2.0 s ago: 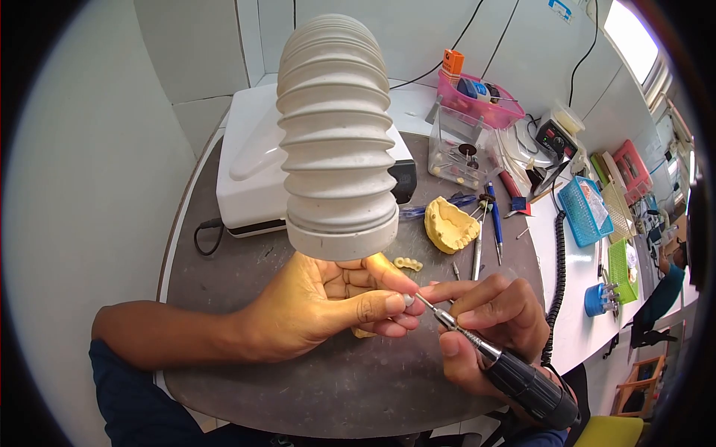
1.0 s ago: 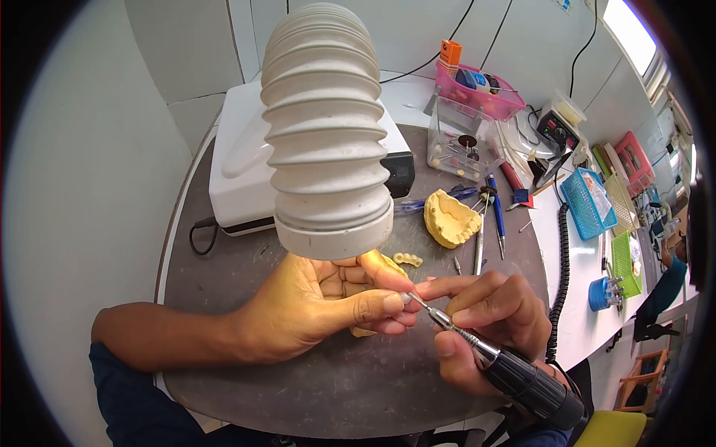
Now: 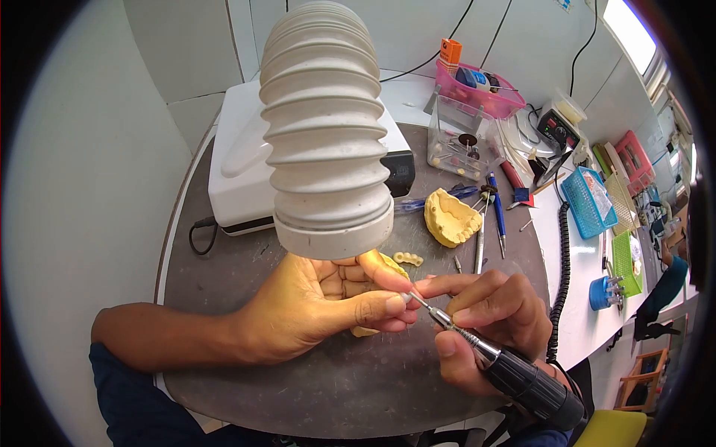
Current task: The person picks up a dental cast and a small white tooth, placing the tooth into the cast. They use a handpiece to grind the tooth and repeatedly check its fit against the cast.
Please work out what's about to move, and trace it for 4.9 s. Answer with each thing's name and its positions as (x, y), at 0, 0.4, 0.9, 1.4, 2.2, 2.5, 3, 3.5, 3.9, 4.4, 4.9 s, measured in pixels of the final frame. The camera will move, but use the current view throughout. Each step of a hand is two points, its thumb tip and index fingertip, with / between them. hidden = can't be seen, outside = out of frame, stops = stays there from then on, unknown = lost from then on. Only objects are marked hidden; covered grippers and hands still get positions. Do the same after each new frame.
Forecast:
black and silver rotary handpiece: (510, 373) (513, 372) (510, 372) (511, 373) (509, 373) (527, 356) (536, 326) (536, 331) (526, 330) (493, 333) (446, 354)
small white tooth crown: (406, 297) (407, 297) (405, 297) (405, 297) (404, 299) (403, 288) (399, 280) (398, 278) (391, 259) (385, 302) (386, 318)
yellow dental cast with implant sockets: (375, 314) (375, 314) (375, 314) (375, 314) (375, 314) (375, 314) (375, 314) (375, 314) (375, 314) (375, 314) (394, 295)
left hand: (392, 298)/(396, 283) (391, 298)/(399, 281) (392, 295)/(401, 280) (391, 300)/(400, 282) (393, 302)/(401, 281) (388, 282)/(401, 271) (387, 272)/(402, 251) (390, 277)/(400, 262) (381, 259)/(391, 236) (373, 308)/(375, 293) (374, 322)/(374, 309)
right hand: (420, 340)/(458, 311) (423, 339)/(458, 311) (424, 338)/(459, 311) (425, 340)/(460, 311) (424, 339)/(461, 313) (448, 324)/(483, 296) (482, 285)/(496, 263) (477, 295)/(497, 273) (458, 293)/(478, 273) (417, 295)/(448, 279) (399, 322)/(432, 297)

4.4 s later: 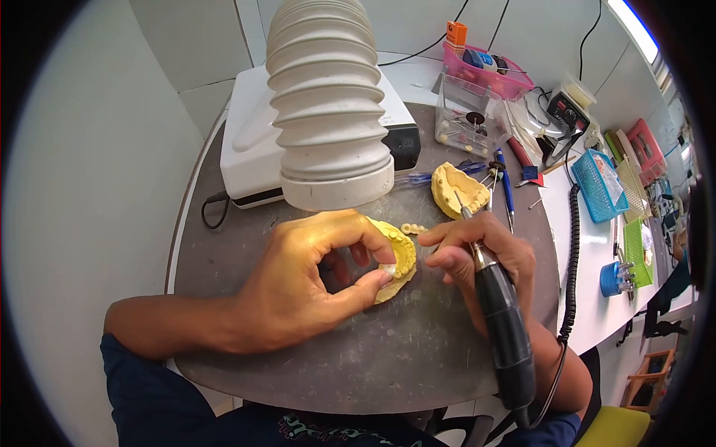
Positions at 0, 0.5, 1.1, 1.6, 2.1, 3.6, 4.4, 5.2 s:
black and silver rotary handpiece: (499, 304) (452, 326) (451, 327) (451, 328) (449, 332) (514, 333) (502, 337) (495, 341)
small white tooth crown: (389, 269) (391, 286) (387, 289) (387, 290) (388, 291) (400, 261) (400, 267) (401, 268)
left hand: (378, 275)/(380, 259) (379, 291)/(379, 277) (379, 292)/(385, 272) (380, 293)/(379, 279) (380, 294)/(381, 278) (396, 266)/(398, 252) (398, 272)/(402, 256) (398, 273)/(400, 258)
right hand: (422, 263)/(453, 248) (404, 292)/(437, 265) (404, 295)/(436, 270) (403, 295)/(436, 270) (403, 300)/(437, 275) (431, 294)/(448, 275) (416, 300)/(432, 274) (416, 299)/(436, 278)

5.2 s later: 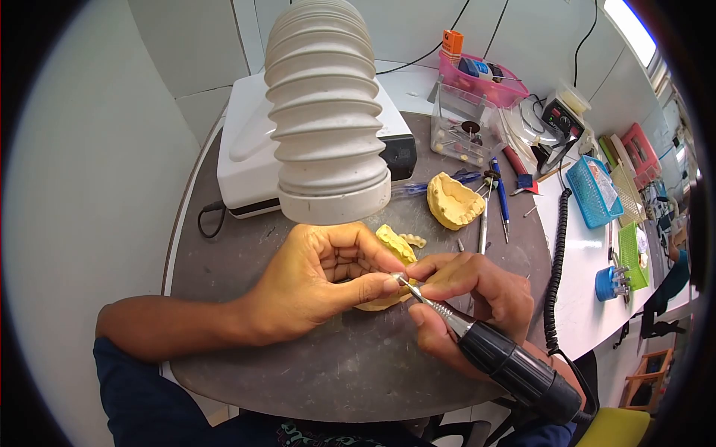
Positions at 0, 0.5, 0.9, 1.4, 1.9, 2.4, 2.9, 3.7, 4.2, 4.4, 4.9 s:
black and silver rotary handpiece: (491, 349) (491, 347) (491, 346) (494, 342) (509, 340) (501, 342) (497, 344) (503, 338) stops

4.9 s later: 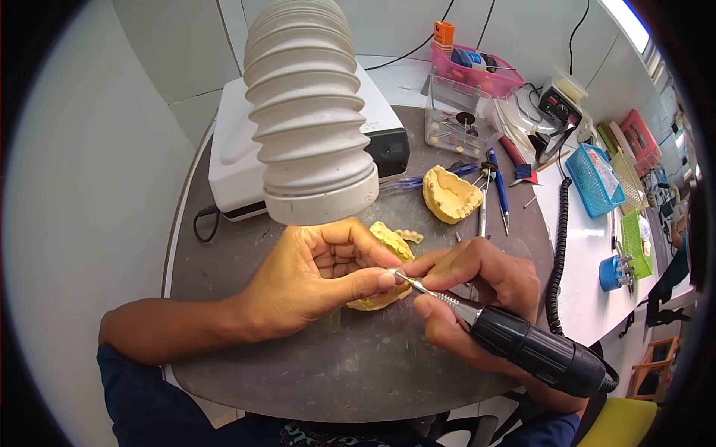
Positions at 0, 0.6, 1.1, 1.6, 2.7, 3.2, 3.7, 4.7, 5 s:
black and silver rotary handpiece: (506, 333) (503, 337) (506, 336) (508, 335) (503, 339) (501, 341) (498, 345) (515, 338) (512, 340)

